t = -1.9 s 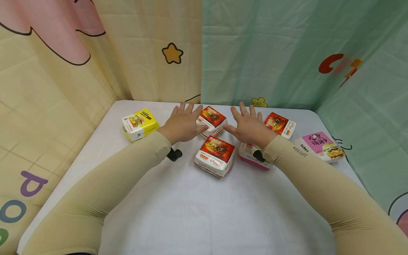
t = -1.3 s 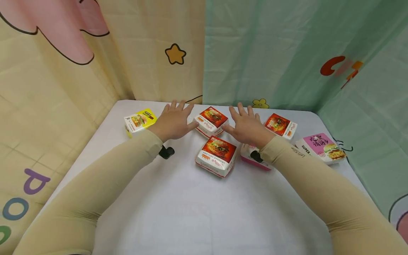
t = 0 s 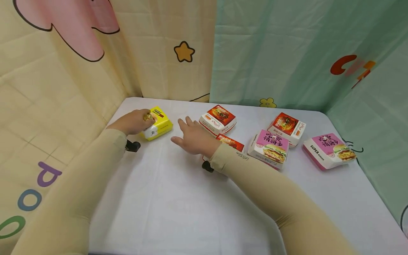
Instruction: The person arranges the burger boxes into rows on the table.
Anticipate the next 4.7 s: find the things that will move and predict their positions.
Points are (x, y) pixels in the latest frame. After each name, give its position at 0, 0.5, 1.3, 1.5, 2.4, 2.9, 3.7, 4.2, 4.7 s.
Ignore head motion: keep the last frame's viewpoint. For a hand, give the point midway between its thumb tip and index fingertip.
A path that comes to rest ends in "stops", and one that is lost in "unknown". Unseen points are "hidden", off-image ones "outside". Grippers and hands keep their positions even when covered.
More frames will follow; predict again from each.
yellow burger box: (156, 124) (158, 128) (165, 136) (166, 137) (168, 141) (169, 143) stops
left hand: (149, 116) (153, 122) (160, 131) (160, 133) (163, 133) (163, 135) (164, 138) (163, 139) unknown
right hand: (173, 129) (169, 135) (171, 141) (172, 140) (175, 138) (175, 140) stops

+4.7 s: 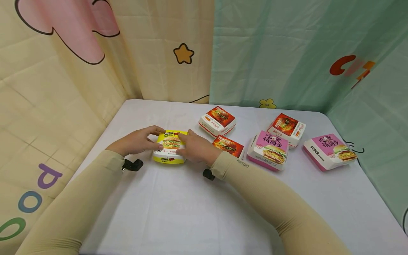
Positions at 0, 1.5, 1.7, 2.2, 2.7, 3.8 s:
right hand: (175, 144) (175, 145) (175, 145) (176, 145) (176, 144) (210, 117)

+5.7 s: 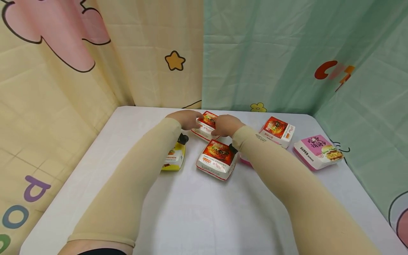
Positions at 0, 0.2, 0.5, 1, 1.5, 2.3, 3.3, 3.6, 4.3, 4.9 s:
red and white burger box: (207, 125) (205, 125) (202, 125) (198, 125) (193, 125) (184, 124) (175, 125) stops
left hand: (200, 124) (198, 124) (195, 124) (189, 124) (184, 124) (175, 124) (166, 124) stops
right hand: (214, 132) (212, 131) (209, 129) (204, 127) (202, 127) (193, 127) (183, 126) stops

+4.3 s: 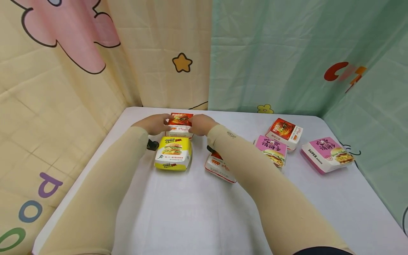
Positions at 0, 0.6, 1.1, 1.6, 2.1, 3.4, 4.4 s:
left hand: (171, 124) (170, 124) (170, 124) (170, 124) (170, 124) (170, 120) (195, 119)
right hand: (187, 126) (187, 126) (187, 126) (187, 126) (187, 126) (187, 120) (209, 122)

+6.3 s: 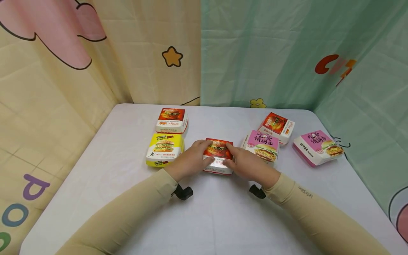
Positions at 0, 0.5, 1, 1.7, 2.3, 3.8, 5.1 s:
red and white burger box: (218, 156) (216, 151) (215, 145) (213, 137) (213, 132) (210, 125) (211, 125)
left hand: (212, 151) (210, 146) (208, 139) (205, 132) (205, 127) (203, 121) (202, 120)
right hand: (223, 154) (220, 149) (219, 142) (218, 133) (219, 129) (217, 123) (217, 122)

